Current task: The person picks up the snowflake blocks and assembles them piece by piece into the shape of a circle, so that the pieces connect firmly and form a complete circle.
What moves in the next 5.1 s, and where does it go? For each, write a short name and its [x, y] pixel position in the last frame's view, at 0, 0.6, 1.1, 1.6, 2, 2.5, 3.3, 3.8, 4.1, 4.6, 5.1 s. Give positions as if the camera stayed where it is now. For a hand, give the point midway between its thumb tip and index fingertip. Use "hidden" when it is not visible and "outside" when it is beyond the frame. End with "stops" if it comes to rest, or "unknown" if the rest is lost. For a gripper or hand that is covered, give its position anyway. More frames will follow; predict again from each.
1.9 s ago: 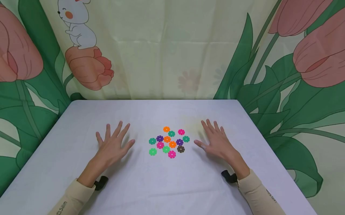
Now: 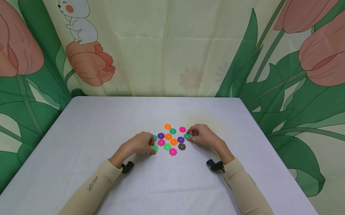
light green snowflake block: [155, 148] [153, 146] [154, 142] [158, 138] [161, 138] [164, 139] [167, 141] stops
teal snowflake block: [187, 136] [187, 136] [186, 135] [186, 134] [179, 137] [173, 140] stops
left hand: [156, 151] [154, 148] [155, 146] [158, 141] [161, 141] [164, 143] stops
right hand: [189, 138] [191, 137] [191, 137] [189, 134] [182, 138] [176, 141] stops

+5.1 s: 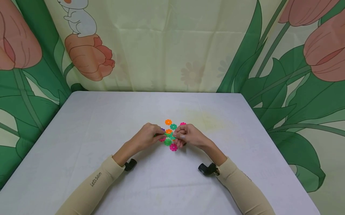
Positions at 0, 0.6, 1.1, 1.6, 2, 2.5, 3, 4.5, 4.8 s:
right hand: [175, 138] [174, 137] [175, 136] [173, 136] [182, 129] [183, 134] [184, 136] [184, 135] [181, 134]

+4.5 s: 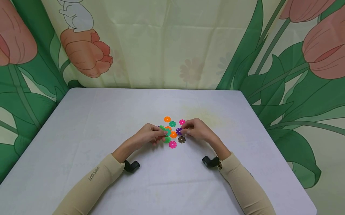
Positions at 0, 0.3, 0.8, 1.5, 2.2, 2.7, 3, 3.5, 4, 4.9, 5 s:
purple snowflake block: [179, 131] [176, 130] [174, 131] [173, 131] stops
right hand: [183, 132] [180, 132] [178, 133] [176, 133] [176, 133] [176, 134] [176, 134] [175, 134] [174, 133] [184, 142] [183, 142]

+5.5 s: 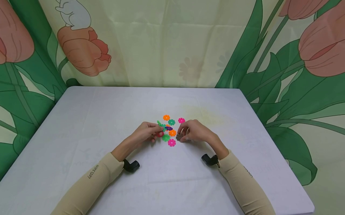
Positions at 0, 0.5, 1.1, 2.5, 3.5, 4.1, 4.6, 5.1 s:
brown snowflake block: [179, 137] [178, 136] [177, 130] [174, 129] [174, 129] [173, 129] [172, 131] [170, 132]
right hand: [181, 139] [181, 137] [182, 130] [178, 130] [178, 131] [177, 131] [175, 132] [175, 135]

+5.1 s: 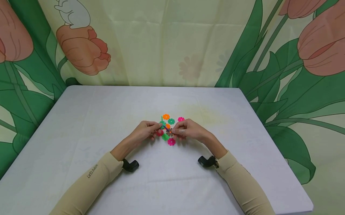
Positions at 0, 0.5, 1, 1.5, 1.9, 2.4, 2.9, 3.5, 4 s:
purple snowflake block: [167, 128] [164, 126] [162, 125] stops

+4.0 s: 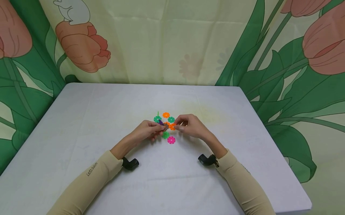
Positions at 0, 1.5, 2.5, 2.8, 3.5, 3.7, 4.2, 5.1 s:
right hand: [176, 128] [173, 129] [172, 130] [172, 131] [172, 129] [172, 128] [173, 131] [173, 143]

